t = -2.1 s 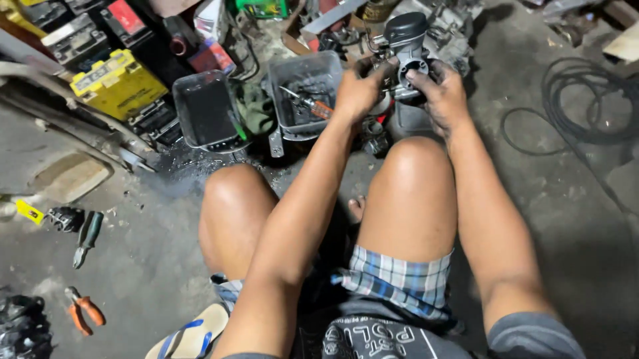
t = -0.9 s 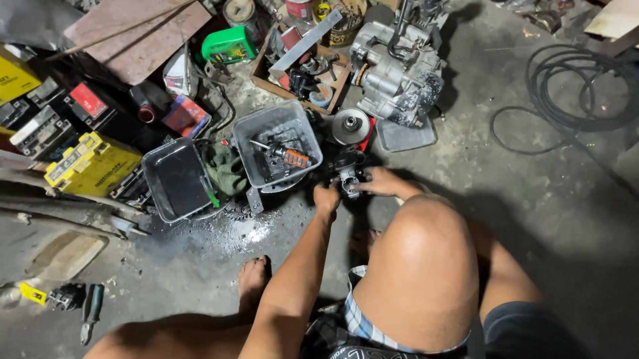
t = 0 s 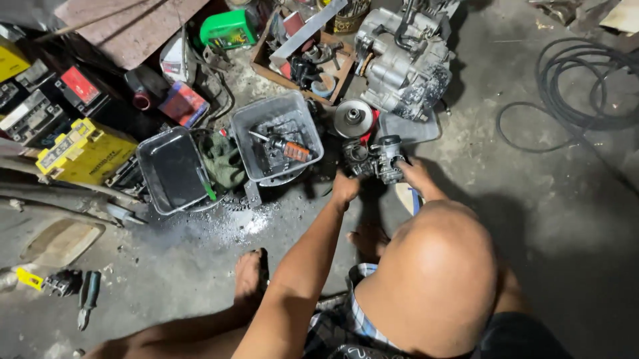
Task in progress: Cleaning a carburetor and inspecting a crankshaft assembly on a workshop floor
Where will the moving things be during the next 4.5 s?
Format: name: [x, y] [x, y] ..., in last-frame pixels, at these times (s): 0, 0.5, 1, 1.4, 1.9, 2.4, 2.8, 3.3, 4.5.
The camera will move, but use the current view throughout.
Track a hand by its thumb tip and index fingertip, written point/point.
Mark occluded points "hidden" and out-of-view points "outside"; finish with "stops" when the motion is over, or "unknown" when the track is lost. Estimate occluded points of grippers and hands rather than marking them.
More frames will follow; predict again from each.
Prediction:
metal carburetor with black cap: [388, 160] [380, 167] [375, 167] [375, 167] [375, 167] [375, 167] [375, 167] hidden hidden
round steel pulley with shaft: [353, 118] [353, 118] [353, 118] [352, 116] [353, 115] [353, 119] [356, 110] [227, 129] [111, 200]
left hand: [362, 175]/[346, 169] [350, 174]/[339, 177] [347, 170]/[334, 175] [340, 167]/[331, 169] [338, 173]/[331, 176] [351, 172]/[348, 170] [375, 158]/[375, 154] [256, 124]/[250, 106] [161, 169]/[175, 140]
right hand: [395, 162]/[399, 161] [386, 175]/[386, 172] [372, 129]/[382, 118] [361, 127]/[369, 125] [370, 126]/[376, 126] [370, 122]/[377, 119] [379, 115]/[385, 107] [315, 96]/[316, 78] [174, 168]/[171, 121]

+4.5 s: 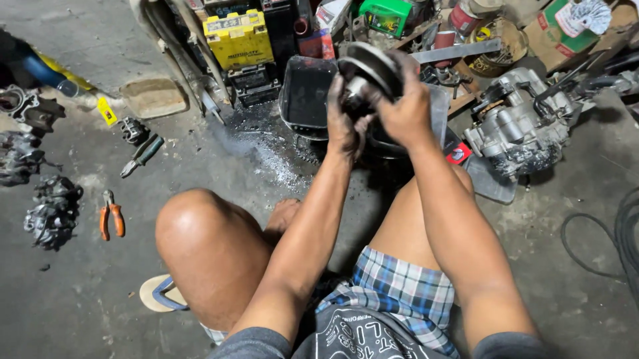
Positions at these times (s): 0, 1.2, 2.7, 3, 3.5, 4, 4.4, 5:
round steel pulley with shaft: [367, 76] [367, 109] [375, 87] [376, 88] [375, 92] [368, 85] [370, 85] [372, 92]
left hand: [336, 84]/[351, 70] [343, 106]/[366, 103] [387, 98]/[371, 62] [375, 90]/[383, 88] [408, 116]/[366, 61] [394, 92]/[366, 56] [395, 98]/[367, 63] [400, 110]/[367, 65]
right hand: [363, 88]/[391, 51] [382, 74]/[374, 77] [386, 76]/[392, 85] [383, 76]/[394, 82] [393, 83]/[393, 77] [374, 81]/[382, 82] [381, 86]/[388, 81] [387, 87]/[390, 89]

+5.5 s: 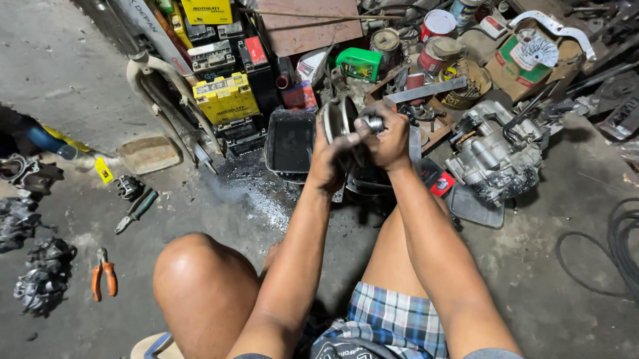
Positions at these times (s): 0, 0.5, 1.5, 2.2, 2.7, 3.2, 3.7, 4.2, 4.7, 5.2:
round steel pulley with shaft: [342, 124] [340, 135] [346, 128] [342, 125] [355, 136] [350, 133] [345, 129] [345, 132] stops
left hand: [366, 138]/[342, 100] [368, 163]/[326, 105] [322, 113]/[343, 96] [365, 131]/[329, 96] [378, 164]/[349, 104] [370, 161]/[343, 108] [359, 134]/[334, 110] [370, 150]/[336, 106] [370, 164]/[338, 109] [371, 154]/[334, 116]
right hand: [354, 120]/[360, 122] [356, 125]/[361, 127] [342, 167]/[369, 82] [367, 111]/[361, 104] [370, 139]/[355, 120] [353, 140]/[353, 124] [354, 128]/[358, 116] [365, 129]/[364, 126] [374, 143]/[367, 135] [359, 137]/[362, 137]

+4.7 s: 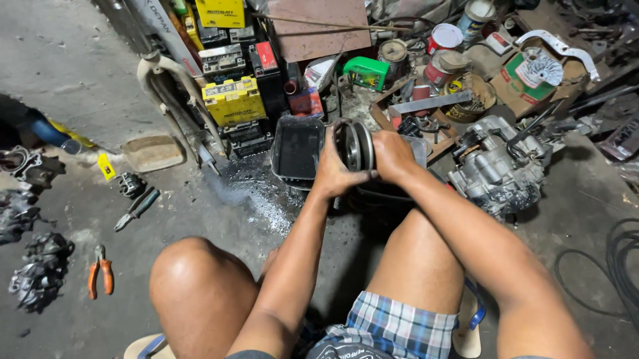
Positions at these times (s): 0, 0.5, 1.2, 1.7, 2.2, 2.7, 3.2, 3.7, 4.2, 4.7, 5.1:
round steel pulley with shaft: [355, 148] [351, 147] [350, 141] [355, 149] [355, 175] [346, 164] [343, 160] [333, 148] [341, 151] [346, 161] [327, 154]
metal sleeve collar: hidden hidden hidden hidden hidden hidden [365, 158] [352, 143] [372, 150] [388, 155] [391, 147]
left hand: [375, 174]/[344, 119] [376, 165]/[340, 126] [378, 162]/[338, 118] [338, 122]/[357, 116] [345, 128]/[348, 152] [321, 125]/[340, 136] [325, 122]/[331, 113] [316, 102]/[332, 125] [324, 106]/[340, 129] [321, 113]/[343, 130] [303, 110]/[319, 131]
right hand: [377, 153]/[370, 145] [363, 147]/[366, 147] [366, 128]/[364, 123] [366, 140]/[366, 138] [360, 167]/[365, 166] [356, 146]/[353, 145] [376, 179]/[371, 139] [367, 162]/[360, 119] [352, 134]/[347, 126] [405, 173]/[402, 152] [392, 153]/[393, 131]

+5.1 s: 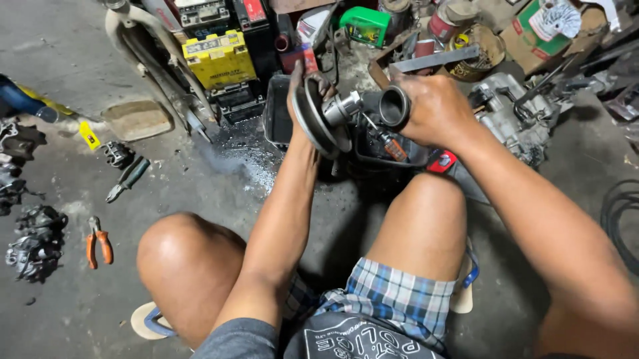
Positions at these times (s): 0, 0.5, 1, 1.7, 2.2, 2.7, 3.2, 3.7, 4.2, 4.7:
round steel pulley with shaft: [323, 116] [325, 117] [326, 117] [315, 115] [311, 116] [309, 120] [320, 118] [329, 125] [320, 124] [324, 121]
metal sleeve collar: [393, 107] [394, 92] [378, 128] [368, 142] stops
left hand: [297, 65]/[314, 90] [302, 67]/[317, 97] [299, 72]/[316, 100] [263, 134]/[277, 155] [221, 139]/[235, 158] [268, 99]/[286, 118] [295, 75]/[312, 89] [299, 74]/[318, 93] [294, 78]/[310, 95] [299, 75]/[316, 97]
right hand: [394, 113]/[396, 89] [379, 110]/[398, 89] [387, 134]/[384, 123] [360, 102]/[363, 95] [350, 99]/[354, 105] [348, 103]/[348, 107] [352, 97]/[353, 101] [346, 109]/[349, 111] [397, 108]/[400, 107] [336, 138]/[336, 117]

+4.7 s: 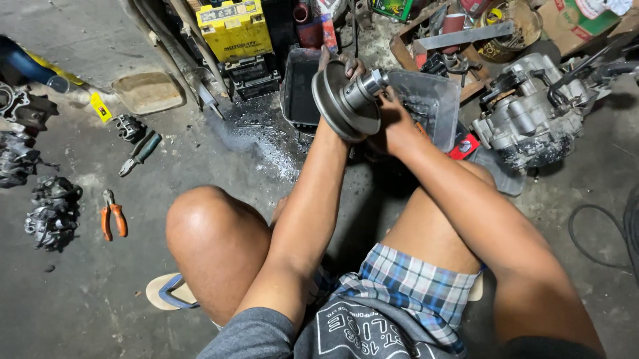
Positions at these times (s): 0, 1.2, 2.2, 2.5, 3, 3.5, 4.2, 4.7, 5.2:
round steel pulley with shaft: [347, 100] [353, 100] [348, 97] [351, 94] [377, 99] [389, 82] [391, 90] [394, 91] [433, 115]
left hand: [323, 47]/[340, 72] [321, 46]/[341, 71] [318, 45]/[336, 62] [321, 52]/[338, 66] [315, 58]/[355, 69] [354, 63]/[386, 55] [354, 74]/[387, 65] [359, 73]/[391, 68] [403, 90]/[438, 91]
right hand: [360, 118]/[360, 95] [373, 112]/[370, 97] [399, 92]/[401, 89] [425, 72]/[428, 67] [368, 135]/[382, 88] [365, 121]/[412, 52] [452, 107]/[452, 97] [453, 99]/[451, 97] [438, 144]/[440, 149]

